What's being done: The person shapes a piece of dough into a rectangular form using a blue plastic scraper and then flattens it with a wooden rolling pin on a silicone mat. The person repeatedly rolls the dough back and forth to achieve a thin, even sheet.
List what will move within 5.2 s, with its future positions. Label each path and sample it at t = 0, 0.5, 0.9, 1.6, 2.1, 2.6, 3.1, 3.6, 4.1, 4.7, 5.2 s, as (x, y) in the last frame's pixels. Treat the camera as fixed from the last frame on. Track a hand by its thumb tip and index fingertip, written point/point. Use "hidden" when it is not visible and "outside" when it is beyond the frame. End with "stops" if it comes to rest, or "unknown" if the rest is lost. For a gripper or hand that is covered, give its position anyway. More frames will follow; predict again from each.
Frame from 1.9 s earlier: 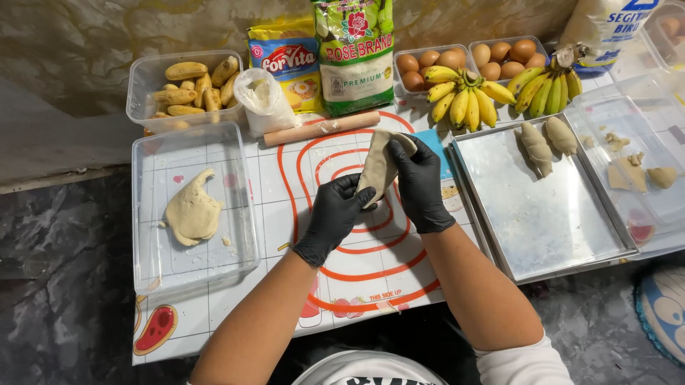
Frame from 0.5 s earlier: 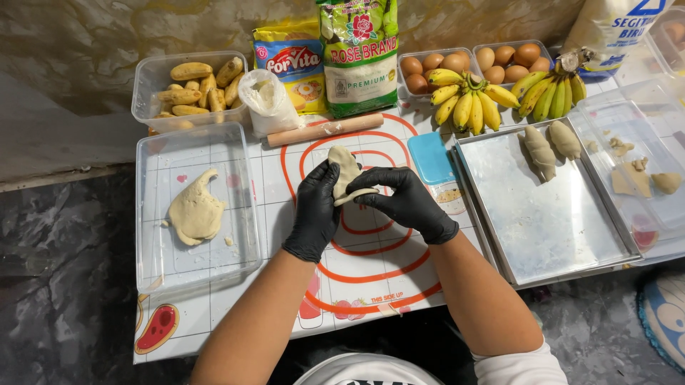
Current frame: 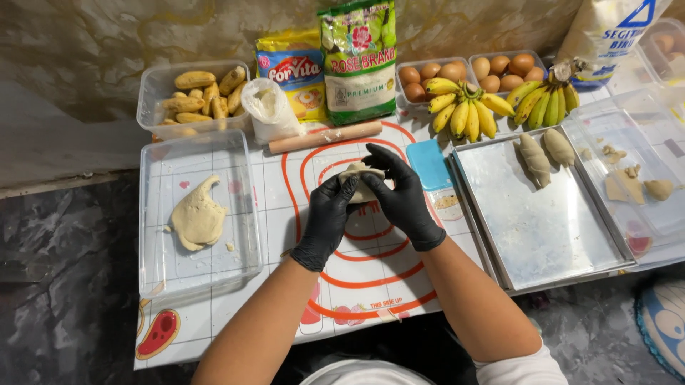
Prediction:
flattened piece of dough: (361, 182) (362, 188) (358, 195) (363, 206) (355, 199) (368, 186) (369, 190) (369, 189) (377, 196) (383, 210) (371, 199)
left hand: (358, 176)/(362, 168) (358, 172)/(360, 175) (341, 171)/(349, 182) (337, 181)/(355, 185) (346, 177)/(346, 193) (372, 195)/(367, 191) (378, 190)/(381, 196) (384, 195)/(380, 206) (385, 200)/(379, 212) (386, 204)/(385, 207) (378, 200)/(375, 200)
right hand: (361, 175)/(368, 146) (371, 166)/(366, 166) (366, 167)/(357, 170) (369, 175)/(365, 153) (355, 184)/(349, 176) (376, 165)/(366, 150) (372, 170)/(361, 153) (373, 162)/(362, 157) (368, 169)/(366, 171) (395, 156)/(380, 174) (372, 170)/(384, 180)

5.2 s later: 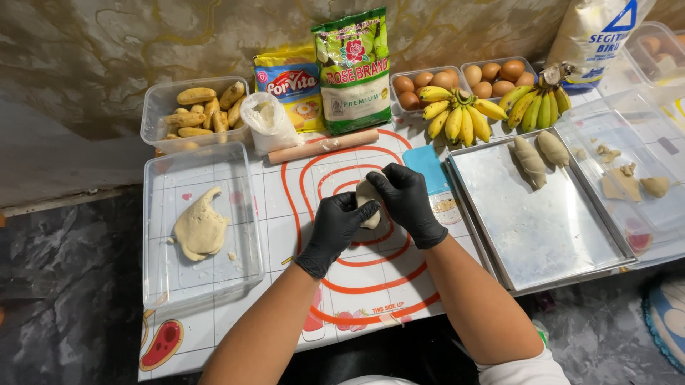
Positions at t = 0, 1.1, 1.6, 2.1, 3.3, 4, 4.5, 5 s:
flattened piece of dough: (368, 203) (354, 188) (357, 182) (350, 172) (353, 189) (351, 198) (354, 196) (357, 202)
left hand: (375, 203)/(372, 204) (349, 184)/(350, 186) (361, 191)/(355, 188) (360, 189)/(353, 177) (351, 186)/(347, 180) (348, 185)/(347, 183) (353, 185)/(347, 174) (355, 187)/(353, 177)
right hand: (369, 175)/(381, 185) (357, 182)/(356, 182) (360, 178)/(357, 176) (356, 189)/(359, 180) (355, 192)/(355, 188) (348, 186)/(349, 164) (356, 186)/(353, 162) (359, 183)/(357, 173)

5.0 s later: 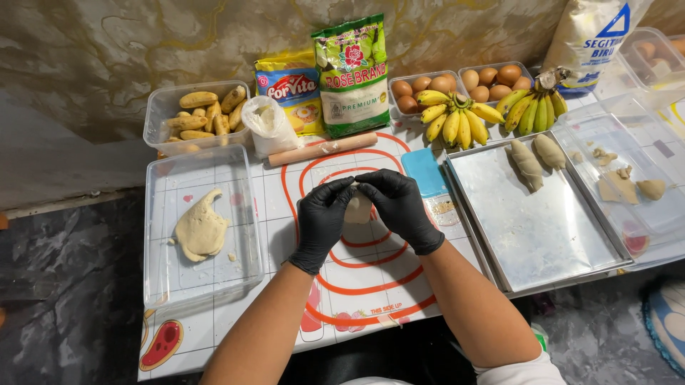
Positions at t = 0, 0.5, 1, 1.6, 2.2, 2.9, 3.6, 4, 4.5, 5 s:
flattened piece of dough: (356, 203) (353, 200) (364, 202) (359, 200) (363, 196) (356, 193) (357, 185) (355, 184) (345, 180) (336, 184)
left hand: (354, 188)/(352, 179) (346, 183)/(346, 178) (361, 193)/(361, 191) (349, 187)/(358, 192) (372, 205)/(367, 190) (354, 186)/(354, 178) (320, 179)/(346, 172) (318, 182)/(342, 171) (313, 180)/(329, 168) (334, 178)/(329, 165)
right hand: (358, 184)/(356, 174) (354, 188)/(354, 170) (362, 179)/(357, 170) (368, 167)/(359, 169) (356, 181)/(355, 188) (349, 182)/(343, 182) (345, 197)/(347, 191) (342, 201)/(347, 188) (341, 209)/(345, 206) (350, 202)/(348, 202)

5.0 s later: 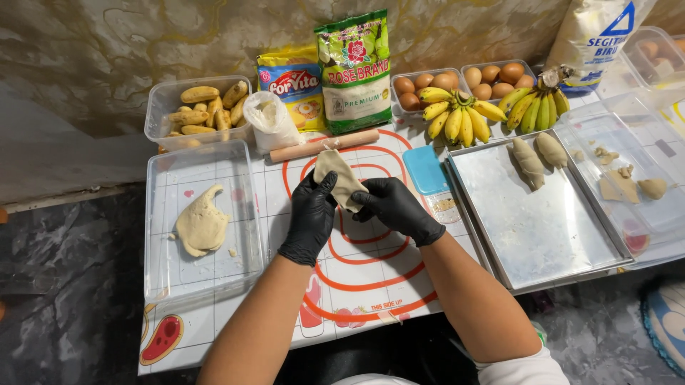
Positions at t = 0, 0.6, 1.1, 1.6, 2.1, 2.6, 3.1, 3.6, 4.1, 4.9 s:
flattened piece of dough: (339, 180) (341, 178) (338, 180) (336, 192) (350, 198) (357, 197) (356, 198) (362, 203) stops
blue plastic scraper: (426, 170) (426, 170) (426, 170) (426, 170) (426, 170) (426, 170) (421, 166) (409, 173) (388, 168) (350, 171)
left hand: (337, 173)/(332, 161) (350, 182)/(344, 170) (337, 180)/(335, 172) (342, 155)/(351, 168) (336, 167)/(356, 169) (353, 193)/(357, 175) (375, 230)/(366, 197) (365, 212)/(360, 182) (367, 206)/(353, 175) (363, 204)/(350, 174)
right hand: (353, 197)/(350, 198) (354, 187)/(353, 188) (347, 192)/(349, 190) (347, 204)/(358, 211) (341, 196)/(344, 194) (400, 165)/(403, 149) (394, 187)/(401, 164) (400, 189)/(413, 163) (394, 176)/(406, 141) (367, 188)/(372, 148)

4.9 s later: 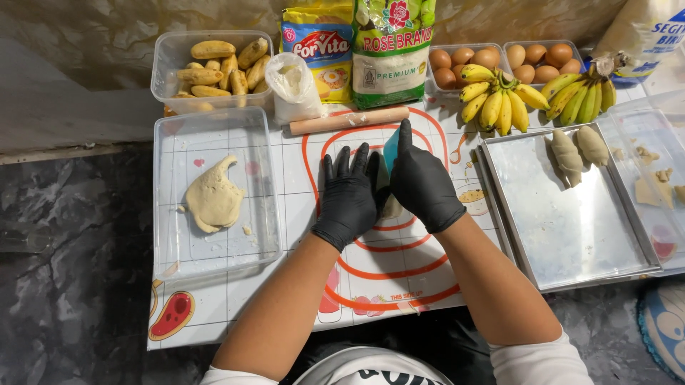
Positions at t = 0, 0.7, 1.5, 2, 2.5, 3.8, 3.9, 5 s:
flattened piece of dough: (384, 190) (383, 191) (383, 192) (382, 192) (368, 190) (388, 189) stops
blue plastic scraper: (393, 156) (392, 163) (437, 192) (428, 174) (373, 163) (441, 180) (443, 164) (440, 162)
thin strip of dough: hidden hidden hidden hidden hidden (421, 212) (421, 212) (395, 184)
left hand: (389, 188)/(375, 153) (392, 187)/(374, 154) (387, 217)/(376, 160) (365, 195)/(368, 157) (359, 187)/(357, 174) (371, 198)/(366, 170) (367, 200)/(364, 182) (394, 173)/(398, 164)
right hand: (397, 171)/(406, 128) (397, 179)/(407, 129) (440, 202)/(455, 153) (434, 179)/(440, 135) (382, 174)/(384, 135) (444, 190)/(459, 143) (445, 169)/(462, 132) (400, 178)/(403, 164)

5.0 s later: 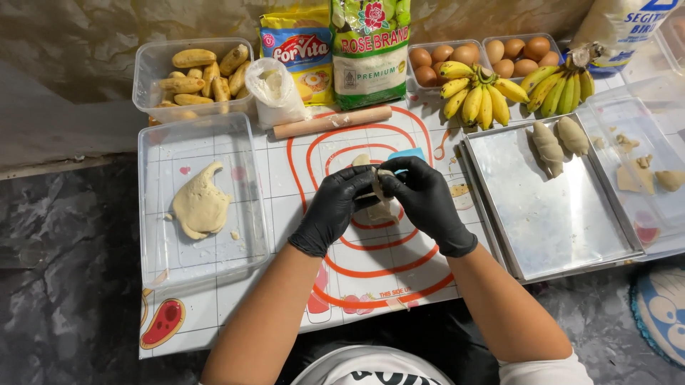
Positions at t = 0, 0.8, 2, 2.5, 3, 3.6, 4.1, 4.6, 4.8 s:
blue plastic scraper: (410, 168) (410, 168) (410, 168) (410, 168) (410, 168) (411, 166) (401, 167) (371, 199) (372, 201)
thin strip of dough: (378, 184) (358, 160) hidden hidden hidden hidden hidden hidden hidden
left hand: (376, 173)/(380, 164) (356, 159)/(358, 150) (302, 145)/(319, 177) (325, 147)/(333, 173) (332, 147)/(338, 170) (340, 151)/(346, 171) (333, 148)/(337, 162) stops
right hand: (382, 178)/(385, 163) (366, 165)/(363, 151) (364, 212)/(375, 143) (360, 215)/(376, 142) (366, 213)/(386, 133) (409, 193)/(437, 151) (419, 166)/(416, 150) (396, 198)/(383, 190) (395, 200)/(383, 192)

